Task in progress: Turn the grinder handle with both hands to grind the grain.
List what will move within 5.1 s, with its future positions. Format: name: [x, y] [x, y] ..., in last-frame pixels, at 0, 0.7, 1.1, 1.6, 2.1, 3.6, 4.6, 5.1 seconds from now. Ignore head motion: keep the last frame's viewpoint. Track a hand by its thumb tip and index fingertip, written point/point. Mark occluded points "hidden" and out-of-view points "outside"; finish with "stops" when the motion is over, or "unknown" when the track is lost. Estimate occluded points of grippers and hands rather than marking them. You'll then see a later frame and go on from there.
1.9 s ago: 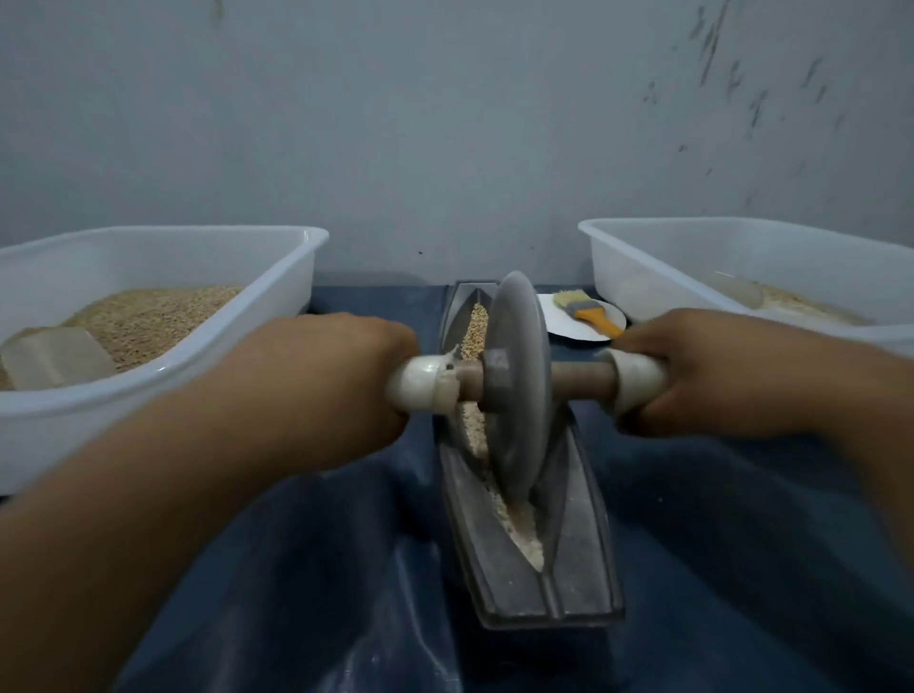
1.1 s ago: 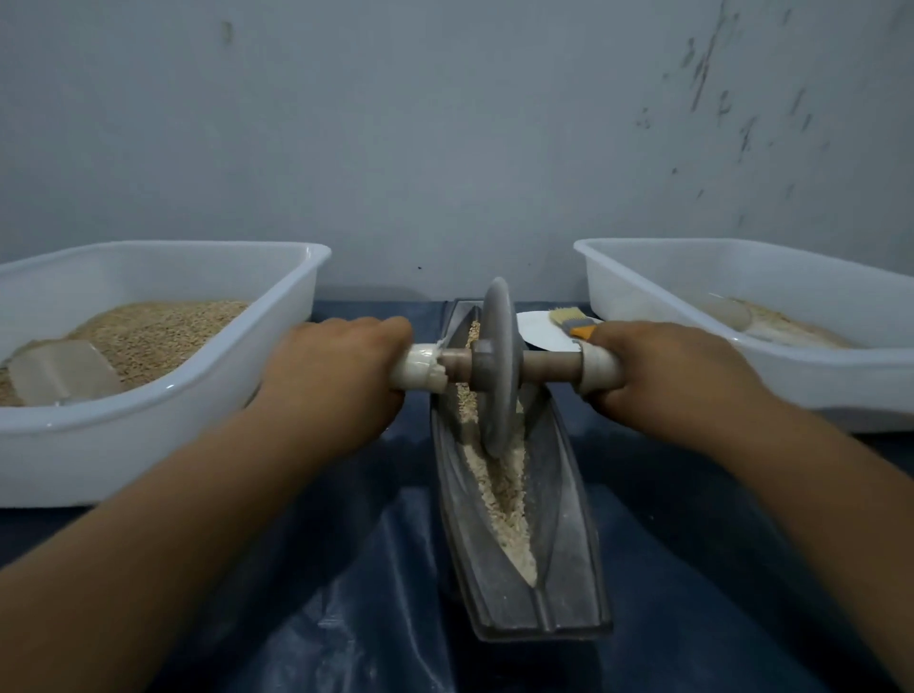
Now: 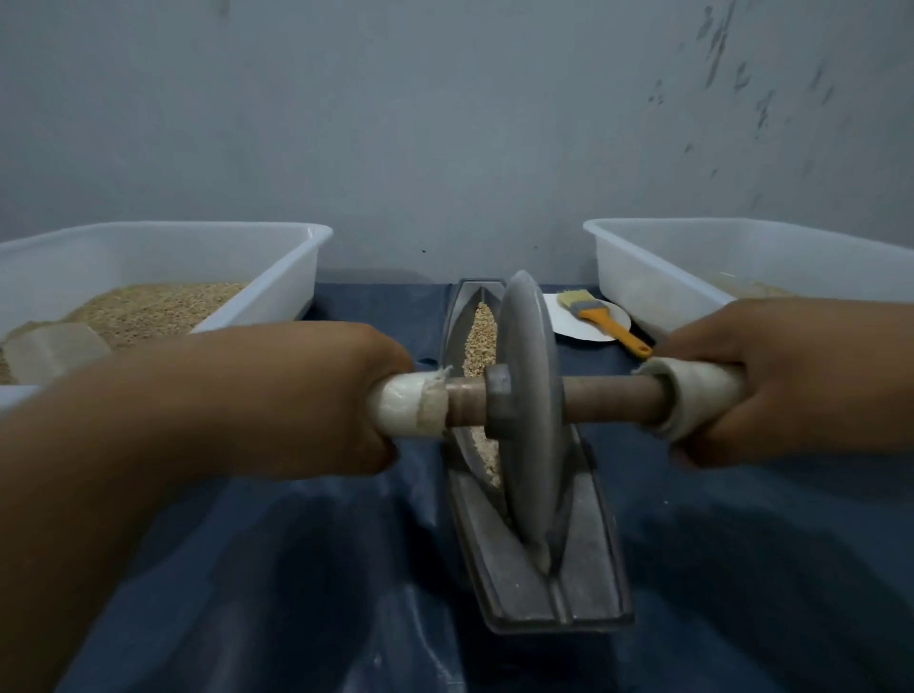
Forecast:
metal grinding wheel with axle handle: [531, 402] [517, 382] [527, 396] [505, 355] [507, 353] [496, 346] [535, 401] [535, 402]
left hand: [392, 439]/[404, 403] [404, 408]/[405, 391] [400, 426]/[409, 403] [427, 368]/[427, 355] [414, 358]/[413, 348] [385, 375]/[386, 364] [379, 443]/[410, 404] [378, 450]/[408, 415]
right hand: [659, 458]/[626, 399] [610, 426]/[605, 387] [650, 461]/[617, 416] [598, 384]/[602, 365] [584, 374]/[593, 352] [602, 369]/[598, 353] [648, 463]/[618, 404] [684, 484]/[625, 416]

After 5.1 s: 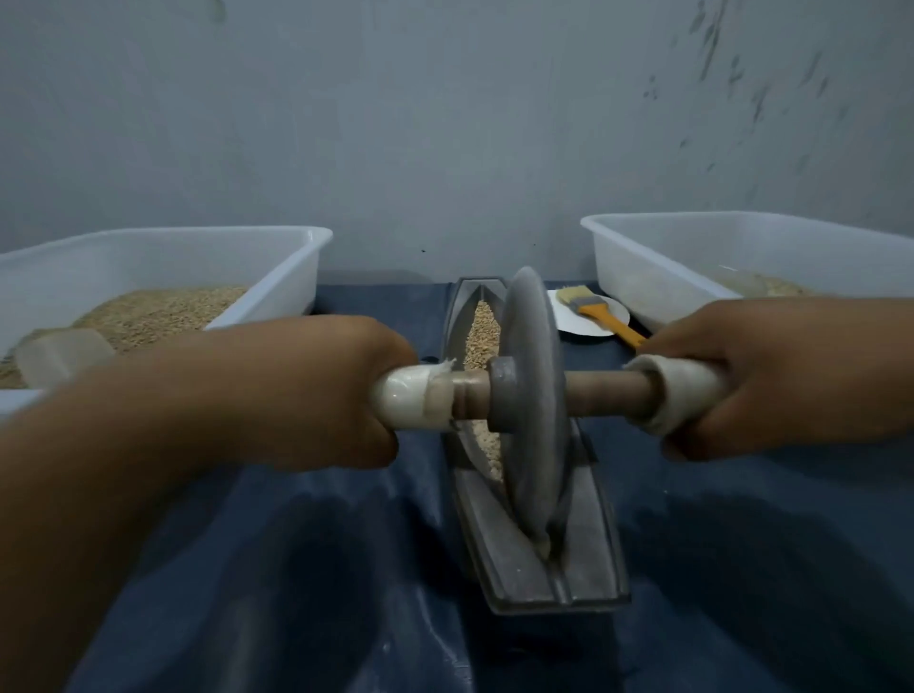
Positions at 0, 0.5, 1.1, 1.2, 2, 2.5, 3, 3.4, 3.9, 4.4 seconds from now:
metal grinding wheel with axle handle: [533, 396] [502, 350] [497, 343] [501, 358] [524, 395] [497, 349] [504, 347] [533, 397] [501, 364] [500, 350]
left hand: [382, 445]/[410, 411] [394, 369]/[396, 359] [397, 354]/[399, 347] [389, 383]/[394, 373] [378, 453]/[408, 412] [391, 373]/[396, 361] [393, 361]/[392, 350] [364, 461]/[406, 416] [380, 406]/[392, 388] [400, 358]/[403, 349]
right hand: [677, 470]/[621, 407] [603, 379]/[598, 361] [591, 355]/[588, 337] [606, 378]/[606, 363] [673, 459]/[627, 409] [598, 378]/[588, 351] [588, 359]/[587, 340] [679, 461]/[619, 403] [615, 404]/[605, 376] [596, 368]/[593, 353]

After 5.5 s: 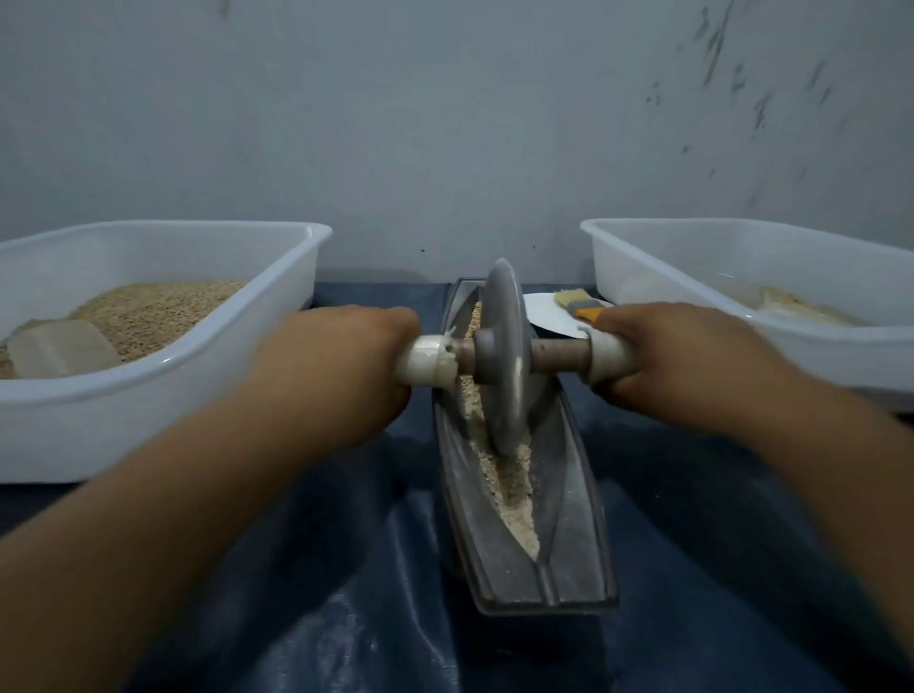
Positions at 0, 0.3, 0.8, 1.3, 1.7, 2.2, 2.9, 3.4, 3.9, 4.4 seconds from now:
metal grinding wheel with axle handle: [504, 356] [517, 396] [503, 364] [495, 343] [518, 395] [520, 400] [524, 401] [516, 387] [498, 359] [499, 352]
left hand: [401, 366]/[401, 354] [381, 445]/[400, 414] [395, 396]/[400, 380] [416, 348]/[414, 337] [391, 441]/[412, 408] [391, 450]/[413, 414] [392, 461]/[419, 415] [395, 433]/[413, 405] [410, 369]/[411, 359] [417, 357]/[411, 346]
right hand: [591, 375]/[588, 351] [657, 467]/[614, 410] [612, 413]/[605, 385] [586, 352]/[582, 337] [642, 460]/[606, 402] [661, 465]/[613, 405] [670, 470]/[616, 402] [650, 446]/[616, 400] [608, 397]/[610, 376] [590, 368]/[586, 346]

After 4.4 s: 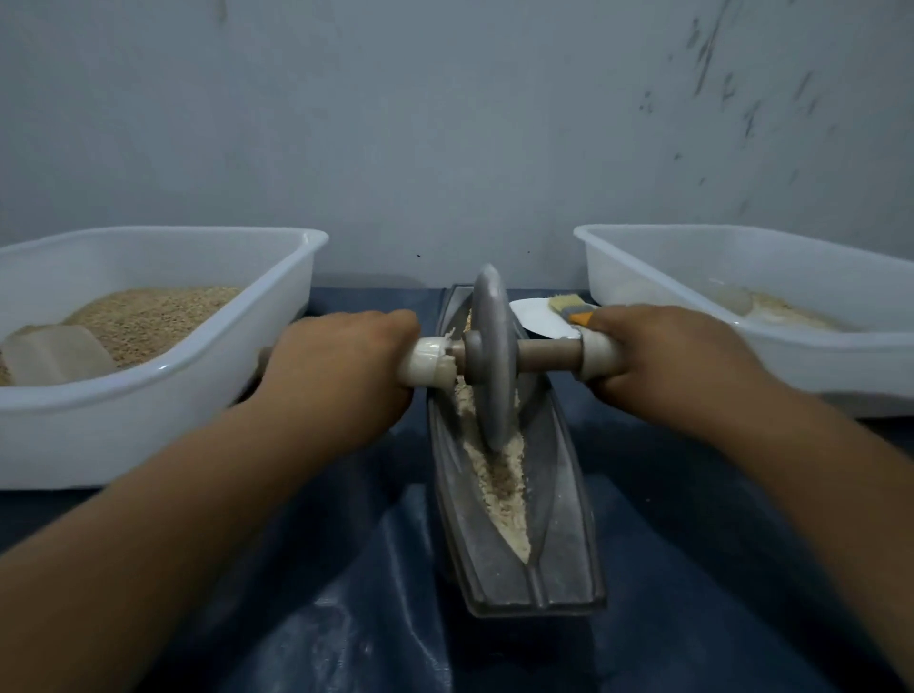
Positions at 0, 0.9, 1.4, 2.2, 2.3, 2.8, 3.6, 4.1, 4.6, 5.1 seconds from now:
metal grinding wheel with axle handle: [493, 357] [509, 400] [492, 363] [509, 404] [513, 403] [506, 397] [514, 403] [527, 406] [497, 375] [489, 347]
left hand: [412, 362]/[405, 352] [388, 453]/[407, 417] [398, 387]/[402, 375] [394, 447]/[424, 410] [402, 448]/[421, 413] [400, 434]/[415, 403] [365, 447]/[394, 410] [352, 481]/[389, 421] [371, 405]/[377, 389] [392, 354]/[392, 346]
right hand: [583, 373]/[578, 351] [656, 468]/[616, 410] [606, 406]/[595, 380] [653, 467]/[611, 412] [640, 464]/[602, 408] [643, 460]/[605, 408] [638, 453]/[607, 398] [696, 491]/[629, 410] [612, 428]/[602, 393] [578, 356]/[570, 336]

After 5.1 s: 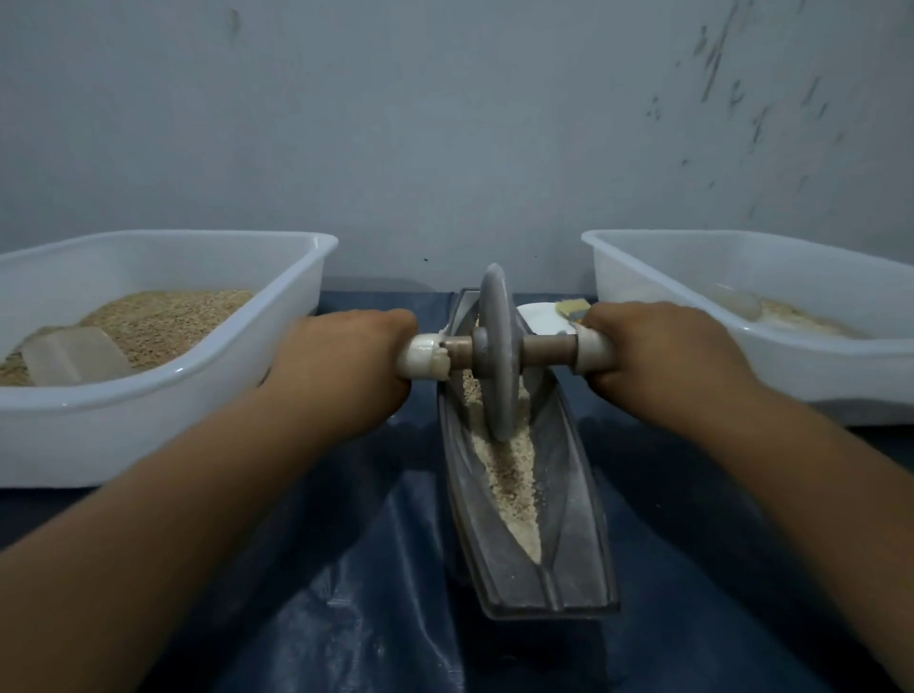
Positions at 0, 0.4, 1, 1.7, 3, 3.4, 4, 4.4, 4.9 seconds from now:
metal grinding wheel with axle handle: [498, 351] [517, 390] [532, 410] [526, 406] [525, 405] [511, 369] [502, 358] [513, 387] [528, 411]
left hand: [402, 357]/[403, 349] [390, 416]/[406, 392] [371, 448]/[416, 416] [383, 441]/[406, 409] [379, 455]/[407, 416] [393, 386]/[401, 375] [405, 364]/[406, 355] [400, 422]/[410, 393] [389, 459]/[418, 416]
right hand: [587, 360]/[579, 340] [613, 446]/[595, 399] [665, 499]/[606, 425] [630, 471]/[601, 413] [641, 482]/[605, 417] [604, 413]/[604, 391] [592, 383]/[594, 365] [598, 433]/[594, 395] [656, 480]/[612, 420]

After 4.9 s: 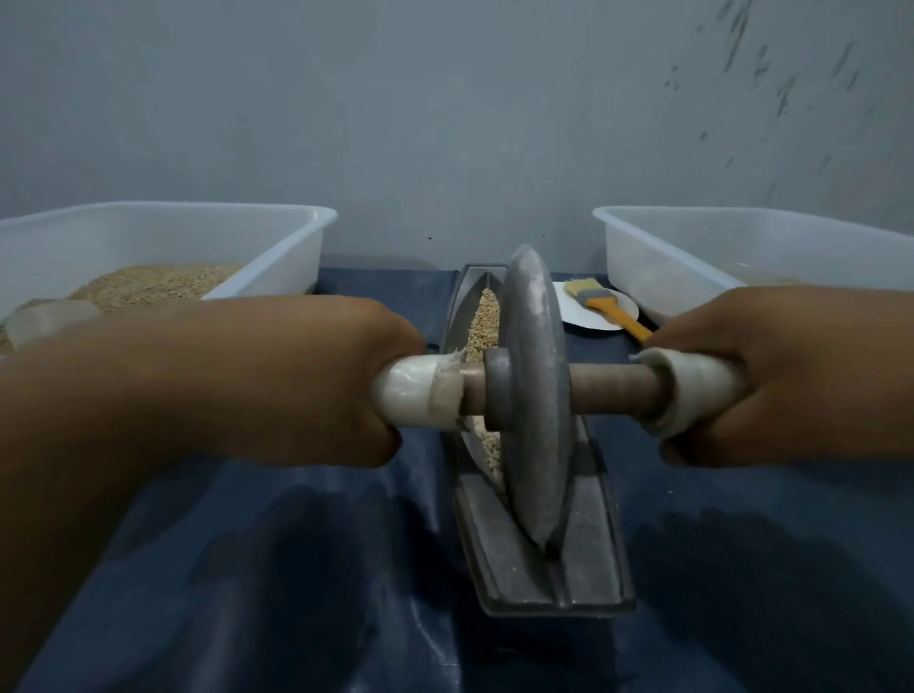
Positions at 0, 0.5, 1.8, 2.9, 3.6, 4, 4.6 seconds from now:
metal grinding wheel with axle handle: [534, 390] [525, 370] [528, 367] [505, 326] [504, 328] [530, 374] [533, 386]
left hand: [384, 439]/[416, 395] [398, 393]/[405, 376] [384, 397]/[397, 376] [407, 331]/[406, 321] [403, 338]/[405, 327] [390, 400]/[406, 375] [377, 423]/[409, 386]
right hand: [675, 466]/[626, 401] [629, 433]/[616, 394] [643, 436]/[623, 390] [597, 339]/[598, 323] [601, 352]/[602, 341] [626, 424]/[610, 381] [651, 455]/[618, 396]

